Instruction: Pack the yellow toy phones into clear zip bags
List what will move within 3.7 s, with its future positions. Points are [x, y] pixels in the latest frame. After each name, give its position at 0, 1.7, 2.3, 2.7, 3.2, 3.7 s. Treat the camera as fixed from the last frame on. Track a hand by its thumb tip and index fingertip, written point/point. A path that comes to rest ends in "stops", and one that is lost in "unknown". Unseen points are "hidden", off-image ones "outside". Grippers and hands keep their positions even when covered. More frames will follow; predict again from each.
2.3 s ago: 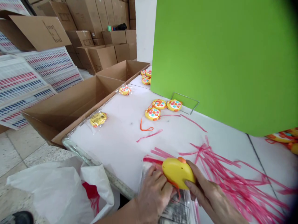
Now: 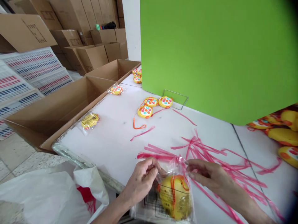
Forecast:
yellow toy phone: [145, 111] [147, 110] [179, 149] [182, 159] [183, 161] [183, 162]
clear zip bag: hidden [153, 173] [153, 173] [153, 173] [162, 191] [161, 191]
right hand: [188, 170]/[186, 166] [148, 115]/[148, 110] [178, 155]/[178, 147] [184, 162]/[186, 158] unknown

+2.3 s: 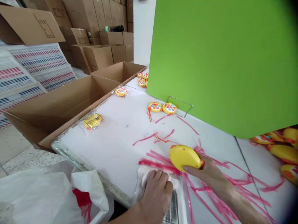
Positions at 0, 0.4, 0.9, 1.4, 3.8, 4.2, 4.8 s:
yellow toy phone: [185, 159] [189, 170] [190, 172] [190, 174] [175, 198] stops
clear zip bag: [163, 194] [163, 194] [167, 203] [167, 203] [173, 191] [177, 194] [171, 195]
left hand: [168, 188]/[169, 189] [170, 191]/[174, 184] [164, 188]/[167, 173] [169, 186]/[170, 191] [158, 168]/[160, 178] [159, 172]/[159, 176] [150, 165]/[150, 172]
right hand: [183, 164]/[182, 156] [189, 173]/[190, 168] unknown

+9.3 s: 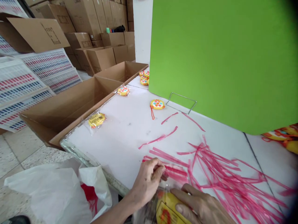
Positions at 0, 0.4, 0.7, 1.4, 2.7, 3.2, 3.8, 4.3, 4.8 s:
yellow toy phone: [171, 210] [176, 211] [173, 214] [177, 202] [78, 90] hidden hidden hidden hidden
yellow toy phone: [157, 104] [157, 104] [157, 104] [157, 104] [157, 104] [156, 104] [179, 150] [178, 161] [176, 174]
clear zip bag: [163, 204] [166, 206] [166, 207] [169, 200] [78, 92] hidden hidden hidden hidden
clear zip bag: hidden hidden hidden hidden [165, 181] [165, 181] [165, 181] [165, 181] [173, 205]
left hand: [166, 167]/[166, 175] [166, 182]/[170, 191] [166, 179]/[170, 191] [162, 172]/[164, 179] [97, 134]/[94, 133] unknown
right hand: [176, 197]/[169, 195] [178, 186]/[170, 189] [171, 177]/[165, 183] [222, 194]/[218, 191] [172, 120]/[169, 113] [155, 105]/[156, 102] [184, 156]/[179, 148] unknown

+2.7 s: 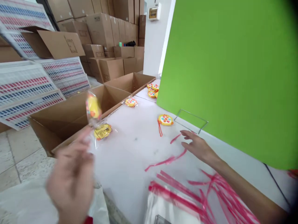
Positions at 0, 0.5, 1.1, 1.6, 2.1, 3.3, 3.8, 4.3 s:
yellow toy phone: [165, 119] [165, 120] [194, 182] [193, 197] [192, 215] outside outside outside
clear zip bag: [173, 208] [173, 208] [173, 208] [173, 208] outside outside outside outside
right hand: [182, 141]/[179, 132] [164, 121]/[164, 117] [201, 191]/[192, 177] unknown

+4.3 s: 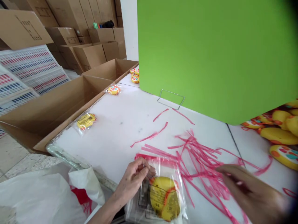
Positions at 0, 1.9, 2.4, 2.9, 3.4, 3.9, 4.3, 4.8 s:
bagged yellow toy phone: [86, 121] [81, 126] hidden hidden hidden hidden hidden hidden
bunch of pink plastic strips: [207, 165] [207, 165] [207, 165] [207, 165] [207, 165] [262, 174] [274, 192] [284, 208]
left hand: [150, 167]/[149, 172] [65, 113]/[64, 113] [141, 136]/[139, 133] [153, 124]/[158, 122] [179, 127]/[172, 113] [207, 177]/[201, 140] [219, 212]/[219, 163] [228, 205]/[229, 178]

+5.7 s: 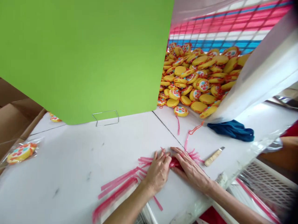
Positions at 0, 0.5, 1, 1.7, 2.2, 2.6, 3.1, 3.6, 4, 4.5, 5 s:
bunch of pink plastic strips: [175, 163] [174, 164] [168, 155] [176, 159] [169, 155] [173, 156] [174, 154] [159, 165] [161, 166] [170, 154] [172, 157]
left hand: [166, 165]/[173, 159] [164, 164]/[170, 159] [162, 155]/[167, 156] [176, 156]/[170, 161] [168, 132]/[164, 139] [163, 123]/[162, 128] [172, 126]/[172, 131] [185, 136]/[181, 135] [185, 140]/[186, 141] [164, 145]/[164, 150] [149, 184]/[149, 179]
right hand: [173, 166]/[170, 156] [174, 165]/[168, 159] [166, 155]/[169, 159] [178, 138]/[183, 146] [168, 147]/[163, 142] [170, 144]/[168, 151] [171, 143]/[170, 150] [162, 170]/[164, 168] [164, 170]/[166, 166] [170, 142]/[165, 144] [168, 144]/[167, 148]

